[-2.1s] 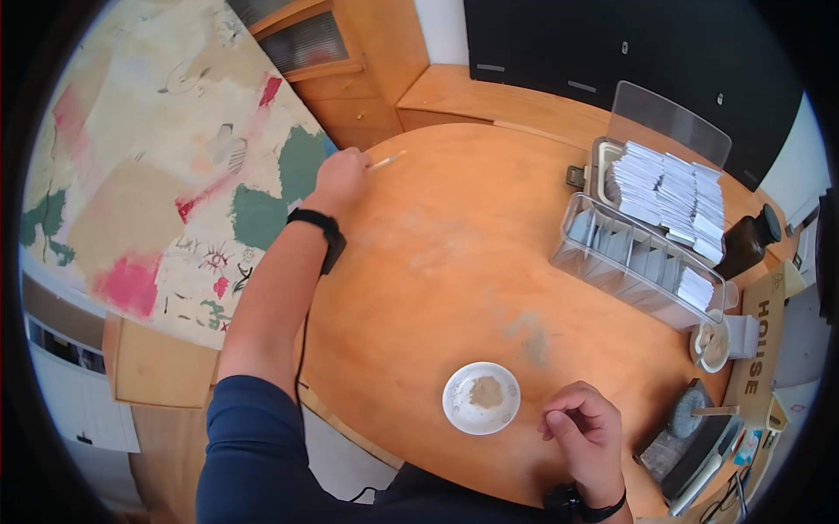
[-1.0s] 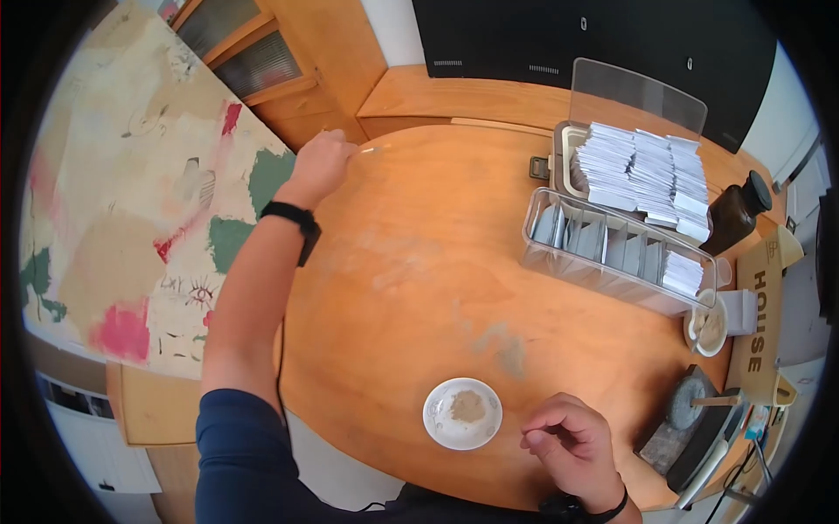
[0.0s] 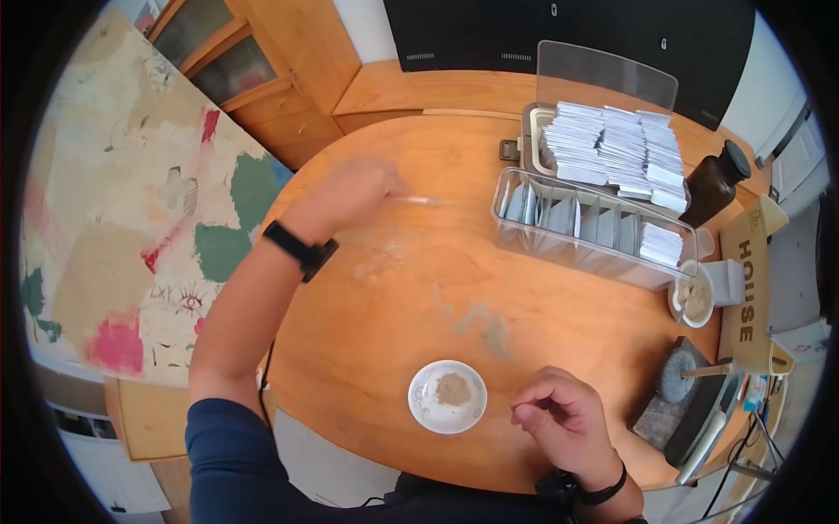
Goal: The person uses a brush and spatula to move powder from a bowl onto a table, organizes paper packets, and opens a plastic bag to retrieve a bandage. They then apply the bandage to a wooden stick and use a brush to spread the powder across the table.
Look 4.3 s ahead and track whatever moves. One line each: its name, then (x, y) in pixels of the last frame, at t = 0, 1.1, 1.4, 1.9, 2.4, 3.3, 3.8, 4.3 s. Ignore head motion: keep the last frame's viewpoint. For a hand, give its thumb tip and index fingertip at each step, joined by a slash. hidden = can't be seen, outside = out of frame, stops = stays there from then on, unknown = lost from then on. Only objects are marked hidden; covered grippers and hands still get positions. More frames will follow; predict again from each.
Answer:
small wooden-handled brush: (409, 199) (450, 119) (427, 172) (426, 147) (428, 227) (437, 241) (395, 181) (377, 190)
left hand: (391, 190)/(395, 189) (167, 181)/(172, 189) (136, 210)/(135, 211) (120, 226)/(121, 235) (116, 229)/(118, 237) (114, 233)/(114, 244) (110, 240)/(111, 249) (110, 246)/(110, 253)
right hand: (518, 409)/(514, 403) (465, 110)/(469, 110) (446, 147)/(445, 148) (444, 144)/(443, 147) (462, 235)/(461, 234) (462, 246)/(464, 243) (415, 169)/(419, 166) (396, 165)/(395, 167)

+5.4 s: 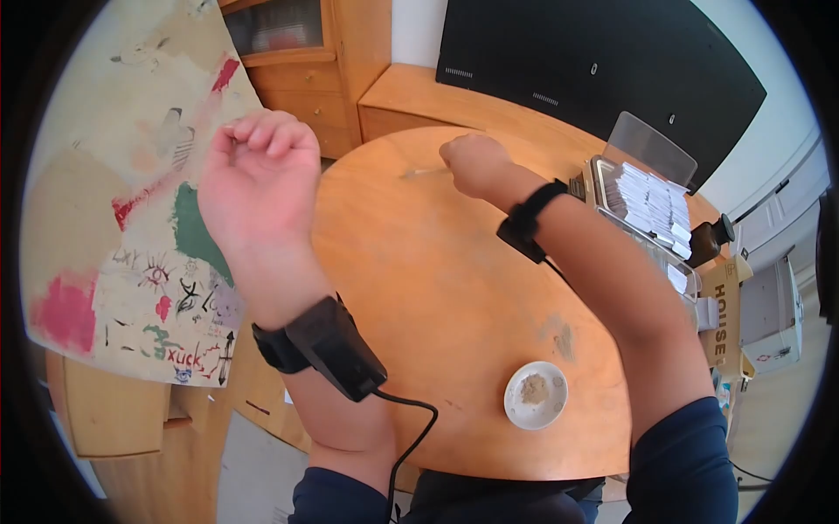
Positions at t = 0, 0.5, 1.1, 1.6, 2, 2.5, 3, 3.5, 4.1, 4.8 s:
small wooden-handled brush: (433, 172) (463, 143) (321, 191) (352, 200) (393, 237) (320, 262) (322, 304) (351, 362) (371, 399) (369, 360)
left hand: (232, 126)/(230, 132) (472, 162)/(477, 171) (310, 197)/(308, 205) (343, 212)/(336, 217) (368, 239)/(365, 239) (317, 280)/(317, 278) (315, 320)/(312, 321) (332, 377)/(330, 371) (370, 412)/(366, 405) (386, 381)/(380, 374)
right hand: (468, 167)/(461, 167) (476, 177)/(474, 181) (670, 323)/(665, 326) (683, 333)/(679, 334) (685, 345)/(679, 345) (679, 322)/(673, 326) (671, 337)/(660, 339) (673, 344)/(660, 343) stops

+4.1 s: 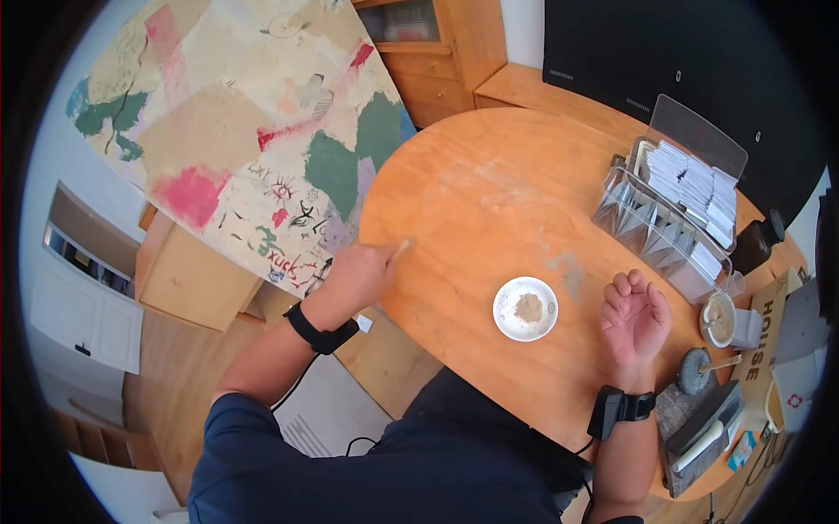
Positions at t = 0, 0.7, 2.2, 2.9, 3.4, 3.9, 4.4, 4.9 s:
small wooden-handled brush: (395, 254) (404, 227) (370, 185) (380, 163) (409, 214) (385, 205) (414, 210) (427, 208)
left hand: (390, 261)/(391, 260) (410, 245)/(409, 243) (369, 193)/(370, 195) (374, 175)/(373, 179) (395, 218)/(390, 220) (384, 223)/(380, 226) (414, 226)/(411, 229) (417, 205)/(414, 208)

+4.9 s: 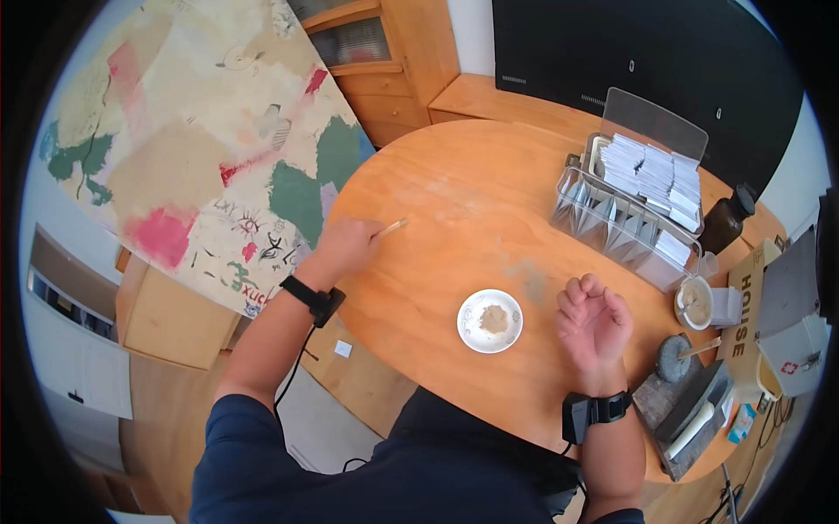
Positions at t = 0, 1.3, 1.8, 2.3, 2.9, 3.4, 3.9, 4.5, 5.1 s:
small wooden-handled brush: (384, 232) (382, 191) (399, 197) (388, 180) (367, 174) (394, 174) (422, 184) (429, 161) (444, 189)
left hand: (373, 230)/(371, 233) (370, 196)/(371, 199) (389, 205)/(390, 205) (382, 191)/(384, 193) (359, 182)/(358, 185) (382, 179)/(385, 178) (404, 183)/(412, 178) (417, 170)/(422, 165) (425, 186)/(437, 183)

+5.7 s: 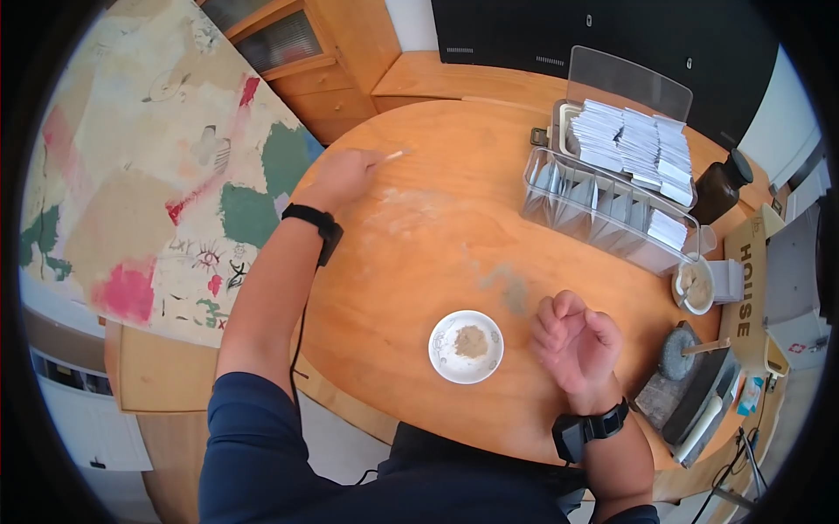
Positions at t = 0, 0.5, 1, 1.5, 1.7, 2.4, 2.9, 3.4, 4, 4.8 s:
small wooden-handled brush: (385, 159) (409, 161) (407, 184) (376, 154) (365, 147) (360, 209) (367, 207) (410, 223) (410, 218) (425, 199)
left hand: (374, 168)/(381, 161) (390, 165)/(398, 160) (386, 178)/(395, 175) (364, 162)/(372, 157) (353, 158)/(357, 152) (348, 223)/(353, 222) (362, 230)/(363, 226) (392, 236)/(393, 235) (393, 230)/(394, 225) (412, 219)/(417, 213)

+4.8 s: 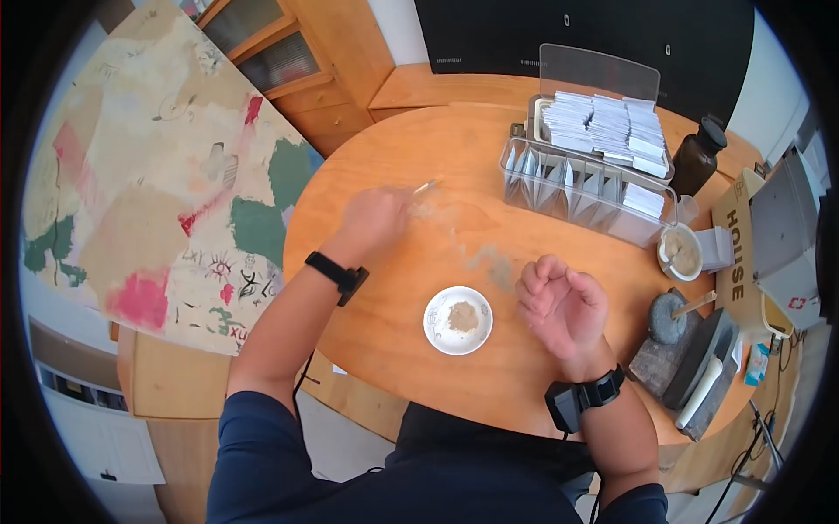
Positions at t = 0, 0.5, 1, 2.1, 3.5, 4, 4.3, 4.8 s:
small wooden-handled brush: (416, 191) (430, 207) (398, 223) (433, 241) (400, 217) (346, 224) (389, 236) (372, 242)
left hand: (404, 209)/(409, 205) (409, 214)/(421, 207) (383, 237)/(383, 233) (406, 249)/(418, 239) (388, 237)/(390, 232) (344, 242)/(343, 242) (373, 254)/(376, 246) (363, 262)/(359, 263)

